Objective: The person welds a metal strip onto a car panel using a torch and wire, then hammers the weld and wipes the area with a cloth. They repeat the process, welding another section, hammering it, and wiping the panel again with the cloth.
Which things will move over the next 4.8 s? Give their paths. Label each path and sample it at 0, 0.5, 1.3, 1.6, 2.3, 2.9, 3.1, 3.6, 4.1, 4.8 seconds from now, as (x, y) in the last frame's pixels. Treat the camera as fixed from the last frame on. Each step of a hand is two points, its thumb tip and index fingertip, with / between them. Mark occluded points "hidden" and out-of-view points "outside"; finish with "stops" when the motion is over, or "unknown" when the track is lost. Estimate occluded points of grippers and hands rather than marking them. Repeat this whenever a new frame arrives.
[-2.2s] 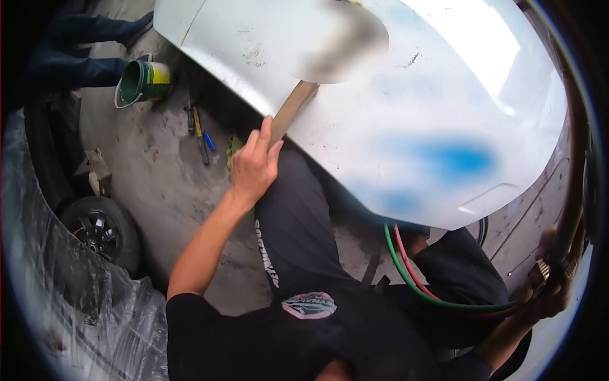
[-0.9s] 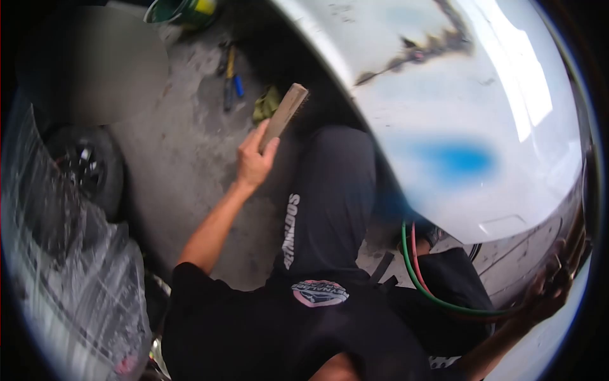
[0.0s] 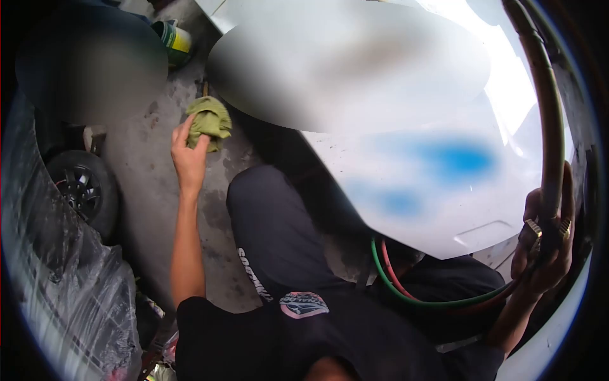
green cloth: (209, 122) (438, 49) (140, 78) (163, 84) (166, 58) (158, 103) (157, 103) (156, 105) (155, 106) (159, 111)
green bucket with yellow label: (172, 44) (172, 44) (172, 44) (172, 44) (160, 59) (171, 100) stops
brass welding torch with hoses: (550, 219) (565, 220) (565, 196) (554, 181) (568, 210) hidden hidden hidden hidden (530, 265)
left hand: (205, 136)/(195, 114) (440, 52)/(440, 53) (131, 53)/(141, 56) (151, 71)/(150, 72) (165, 63)/(162, 55) (158, 93)/(161, 92) (173, 94)/(172, 92) (171, 98)/(173, 98) (155, 94)/(156, 92) (169, 99)/(175, 93)
right hand: (570, 221)/(560, 163) (577, 235)/(571, 181) unknown

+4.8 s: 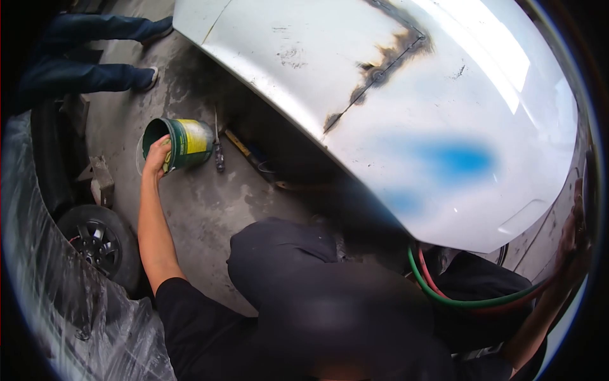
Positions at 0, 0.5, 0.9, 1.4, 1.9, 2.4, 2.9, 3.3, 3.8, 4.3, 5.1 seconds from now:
green cloth: (167, 155) (157, 145) (152, 149) (145, 148) (334, 127) (347, 94) (248, 148) (262, 147) (275, 148) (419, 43) (272, 149)
brass welding torch with hoses: (577, 233) (576, 224) (575, 216) (574, 208) (576, 224) (578, 234) (578, 227) (576, 228) (578, 236) stops
left hand: (175, 141)/(181, 134) (149, 130)/(152, 137) (142, 136)/(146, 143) (142, 148)/(140, 138) (336, 137)/(353, 110) (342, 109)/(363, 94) (252, 163)/(246, 142) (266, 163)/(260, 140) (283, 165)/(277, 138) (430, 43)/(427, 39) (276, 161)/(273, 139)

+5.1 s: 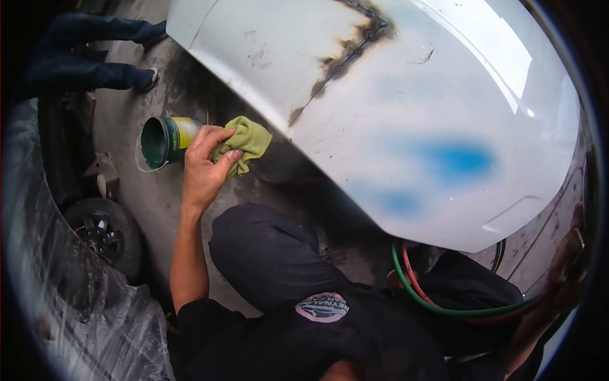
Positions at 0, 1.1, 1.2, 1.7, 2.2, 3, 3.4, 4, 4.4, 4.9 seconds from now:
wooden stick: (281, 179) (281, 179) (281, 179) (281, 179) (281, 179) (272, 189) (266, 187) (255, 184) (246, 181) (246, 181)
green cloth: (244, 143) (392, 29) (346, 66) (321, 81) (428, 84) stops
left hand: (237, 153)/(233, 133) (372, 29)/(376, 25) (327, 75)/(339, 64) (290, 90)/(303, 63) (218, 118)/(222, 114) (265, 195)/(267, 192) (284, 194)/(282, 184) (270, 169)/(267, 167) (315, 177)/(325, 169) (310, 174)/(316, 169)

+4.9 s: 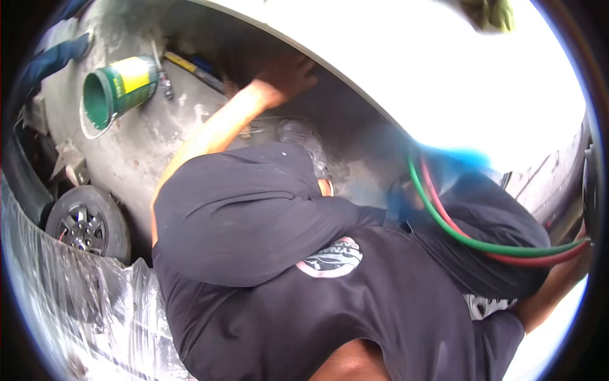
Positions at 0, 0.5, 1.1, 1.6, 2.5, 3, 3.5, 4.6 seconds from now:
thin dark metal strip: hidden hidden (196, 21) outside outside outside outside outside
left hand: (298, 84)/(305, 77) (290, 87)/(298, 75) (180, 66)/(180, 59) outside outside outside outside (289, 31)/(291, 10)

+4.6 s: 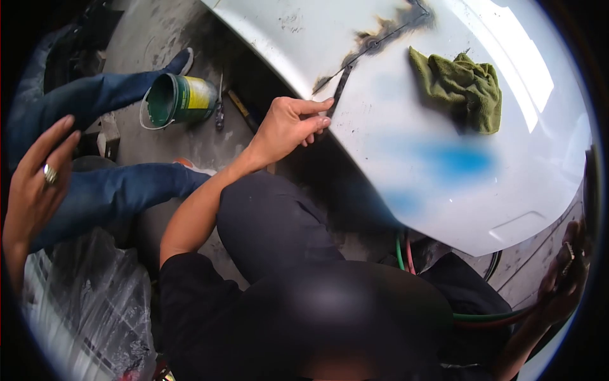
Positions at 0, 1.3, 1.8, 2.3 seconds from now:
brass welding torch with hoses: (574, 255) hidden hidden (556, 228)
left hand: (325, 122)/(331, 105) (277, 106)/(299, 111) (272, 183)/(283, 171) (274, 135)/(295, 125)

